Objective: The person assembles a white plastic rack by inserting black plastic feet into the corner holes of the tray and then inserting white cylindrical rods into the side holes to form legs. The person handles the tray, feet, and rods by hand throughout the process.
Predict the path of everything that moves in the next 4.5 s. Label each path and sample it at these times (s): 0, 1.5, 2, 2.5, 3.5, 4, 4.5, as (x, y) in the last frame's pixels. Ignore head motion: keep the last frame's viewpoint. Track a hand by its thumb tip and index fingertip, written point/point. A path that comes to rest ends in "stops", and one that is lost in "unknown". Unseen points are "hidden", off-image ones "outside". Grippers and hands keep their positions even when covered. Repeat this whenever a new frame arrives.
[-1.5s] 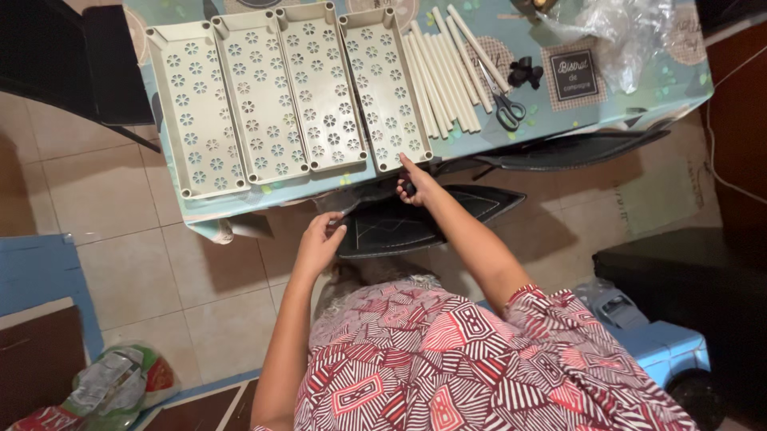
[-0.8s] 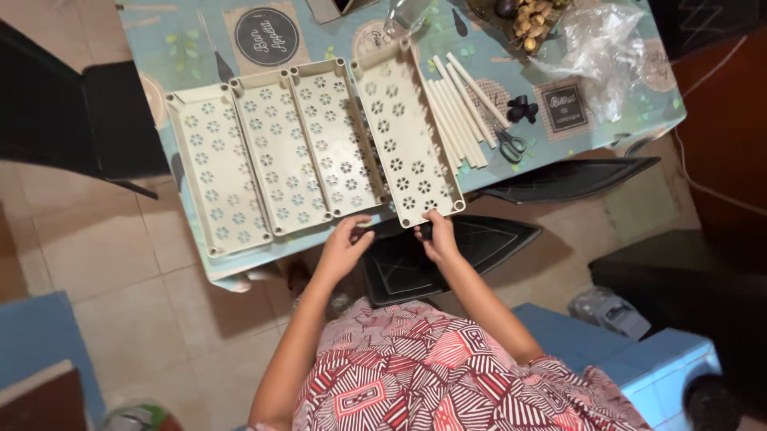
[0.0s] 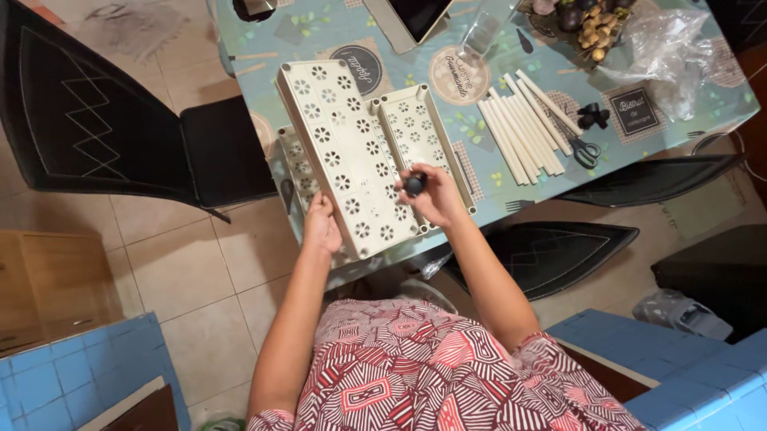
white perforated plastic tray: (350, 156) (335, 148) (351, 182) (331, 139) (312, 118) (307, 115) (298, 117)
black caster wheel: (415, 184) (374, 167) (366, 175) (405, 173) (388, 202) stops
left hand: (330, 196)/(332, 185) (312, 187)/(319, 175) (342, 205)/(340, 202) (311, 168)/(322, 160) (300, 139)/(310, 127) (300, 139)/(303, 123) (300, 142)/(302, 124)
right hand: (426, 169)/(416, 171) (389, 153)/(379, 132) (382, 170)/(382, 146) (404, 161)/(394, 155) (377, 214)/(378, 201) (388, 223)/(374, 195) (385, 212)/(378, 193)

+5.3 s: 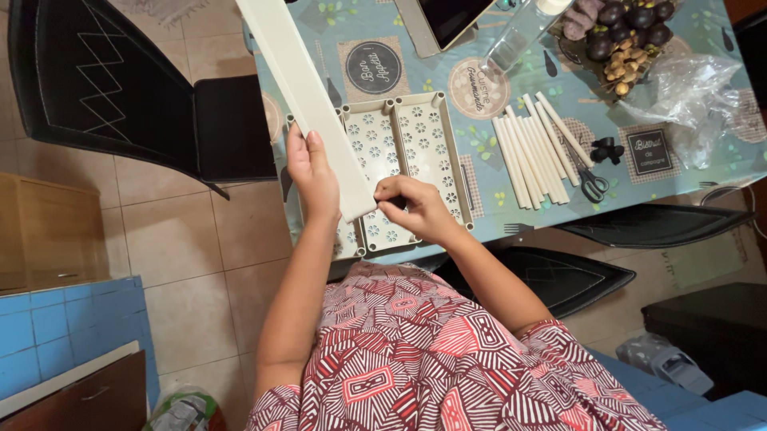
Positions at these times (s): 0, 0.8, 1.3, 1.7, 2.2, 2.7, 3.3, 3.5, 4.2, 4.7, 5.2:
white perforated plastic tray: (309, 102) (312, 101) (351, 107) (376, 141) (389, 169) (458, 136) (499, 156) (504, 165) (554, 158) (577, 173) (529, 193)
black caster wheel: (394, 202) (393, 200) (364, 200) (353, 222) (360, 230) (446, 229) (481, 247) (481, 250) (539, 233) (577, 248) (535, 270)
black caster wheel: (616, 153) (616, 153) (616, 153) (616, 153) (616, 153) (616, 153) (616, 153) (616, 153) (616, 153) (601, 164) (609, 162)
left hand: (313, 134)/(313, 115) (317, 131)/(308, 108) (315, 141)/(314, 127) (331, 160)/(343, 152) (350, 180)/(375, 185) (448, 213)/(438, 172) (490, 233)/(474, 186) (499, 236)/(484, 190) (545, 220)/(530, 183) (583, 232)/(553, 199) (539, 253)/(512, 222)
right hand: (382, 208)/(381, 197) (381, 208)/(382, 192) (426, 167)/(412, 160) (409, 180)/(406, 188) (409, 204)/(418, 189) (470, 244)/(479, 218) (552, 223)/(550, 215) (539, 224)/(529, 218) (597, 199)/(598, 191) (594, 169)/(614, 146) (597, 163)/(613, 154)

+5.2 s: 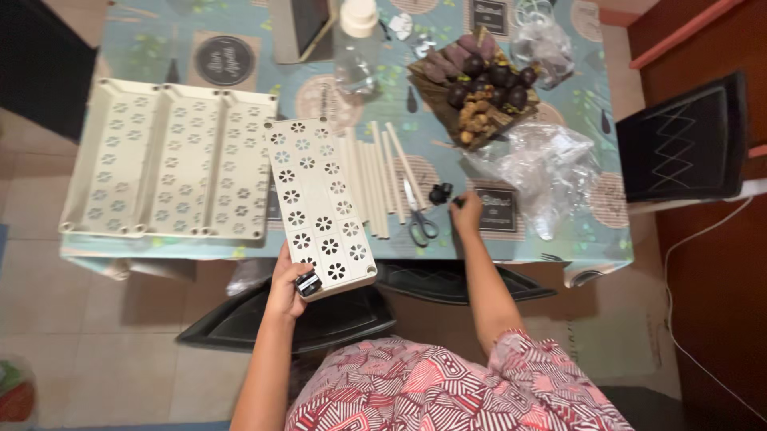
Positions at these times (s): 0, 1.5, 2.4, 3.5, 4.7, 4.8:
white perforated plastic tray: (319, 206) (159, 160) (191, 158) (171, 147) (174, 140) (176, 140)
black caster wheel: (308, 284) (116, 186) (156, 119) (143, 103) (149, 100) (151, 100)
black caster wheel: (459, 201) (223, 195) (240, 185) (146, 168) (137, 162) (140, 164)
left hand: (308, 266)/(303, 232) (77, 197)/(115, 184) (140, 160)/(157, 156) (118, 164)/(130, 139) (129, 162)/(133, 135) (130, 161)/(134, 135)
right hand: (447, 199)/(461, 193) (188, 186)/(215, 183) (226, 177)/(235, 171) (112, 177)/(109, 160) (107, 167)/(107, 151) (107, 169)/(110, 154)

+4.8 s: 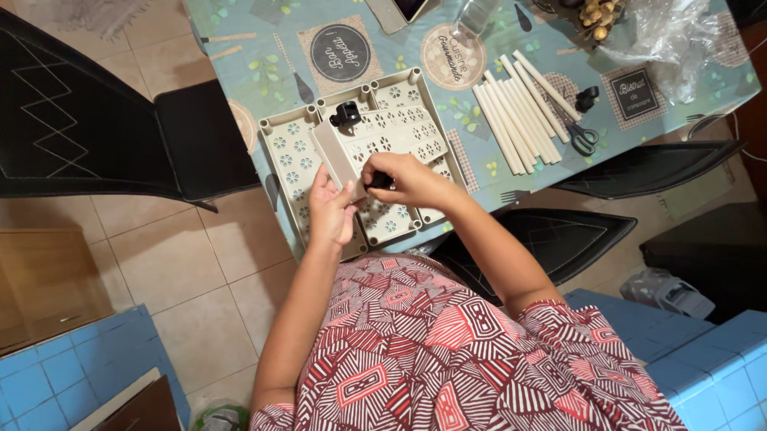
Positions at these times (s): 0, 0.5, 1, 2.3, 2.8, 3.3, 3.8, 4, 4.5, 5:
white perforated plastic tray: (381, 146) (380, 144) (379, 143) (369, 141) (359, 170) (355, 188) (363, 183) (375, 177) (388, 167) (388, 167)
black caster wheel: (346, 115) (350, 106) (344, 108) (313, 128) (276, 163) (271, 193) (282, 187) (287, 182) (287, 175) (287, 175)
black caster wheel: (380, 181) (387, 171) (389, 159) (353, 190) (300, 218) (294, 241) (304, 235) (309, 230) (305, 216) (305, 216)
left hand: (351, 183)/(336, 158) (354, 178)/(341, 152) (358, 180)/(342, 157) (318, 184)/(316, 167) (286, 207)/(286, 189) (282, 220)/(284, 210) (274, 222)/(266, 214) (303, 219)/(290, 203) (504, 225)/(516, 212) (600, 188)/(605, 178)
right hand: (374, 195)/(371, 180) (393, 184)/(384, 164) (381, 194)/(395, 175) (418, 168)/(425, 147) (452, 167)/(454, 161) (429, 187)/(439, 176) (441, 188)/(456, 178) (451, 192)/(463, 179) (543, 215)/(544, 207) (635, 186)/(632, 178)

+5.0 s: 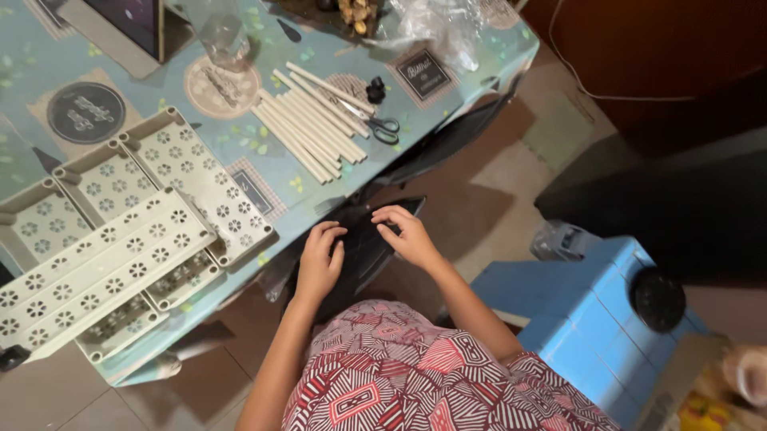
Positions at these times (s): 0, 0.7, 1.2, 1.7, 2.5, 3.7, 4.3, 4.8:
white perforated plastic tray: (98, 273) (98, 273) (98, 273) (98, 273) (98, 273) (98, 273) (72, 305) (120, 296)
black caster wheel: outside outside outside outside outside outside outside (12, 342)
black caster wheel: (12, 357) (12, 357) (12, 357) (12, 357) (12, 357) (12, 357) (27, 388) (52, 398)
black caster wheel: (376, 85) (376, 85) (366, 131) (332, 203) (209, 347) (102, 310) (198, 235) (186, 219)
black caster wheel: (375, 95) (375, 95) (361, 138) (332, 209) (207, 381) (62, 326) (117, 278) (136, 237)
left hand: (340, 244)/(342, 231) (369, 176)/(365, 167) (360, 186)/(355, 181) (312, 190)/(315, 179) (200, 368)/(193, 350) (81, 319)/(73, 304) (130, 276)/(125, 273) (150, 245)/(142, 237)
right hand: (381, 228)/(377, 220) (386, 159)/(379, 135) (367, 149)/(356, 141) (340, 216)/(320, 192) (219, 361)/(193, 346) (90, 309)/(97, 297) (176, 247)/(179, 234) (170, 227)/(169, 216)

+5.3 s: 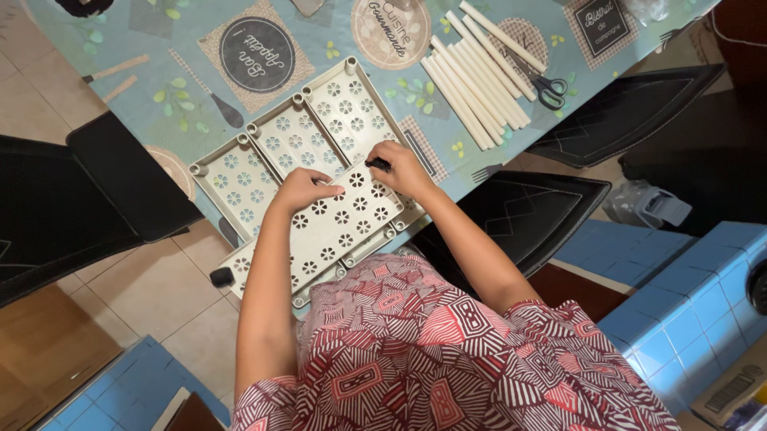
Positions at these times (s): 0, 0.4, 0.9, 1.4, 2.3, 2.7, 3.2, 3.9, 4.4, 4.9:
white perforated plastic tray: (314, 233) (311, 241) (293, 258) (286, 272) (266, 277) (252, 289) (255, 292) (257, 272) (271, 268) (258, 274)
black caster wheel: (222, 278) (242, 327) (230, 345) (233, 362) (174, 333) (167, 354) (201, 378) hidden hidden hidden
black caster wheel: (280, 330) (298, 339) hidden hidden (218, 338) (217, 361) hidden hidden hidden hidden
black caster wheel: (379, 164) (377, 169) (367, 191) (368, 202) (361, 236) (338, 227) (312, 214) (314, 187) stops
black caster wheel: (320, 182) hidden hidden hidden (288, 237) (265, 237) (248, 247) hidden hidden hidden
left hand: (340, 193)/(327, 181) (348, 200)/(325, 185) (333, 222)/(309, 197) (332, 236)/(308, 207) (313, 254)/(304, 216) (295, 253)/(283, 219) (281, 252)/(257, 221) (289, 235)/(239, 201) (303, 231)/(254, 202) (291, 231)/(243, 199)
right hand: (372, 171)/(372, 160) (367, 172)/(368, 160) (366, 208)/(359, 176) (365, 209)/(366, 192) (365, 225)/(344, 183) (340, 215)/(315, 204) (312, 201)/(289, 194) (303, 194)/(303, 183) (311, 185)/(312, 173) (317, 167)/(314, 169)

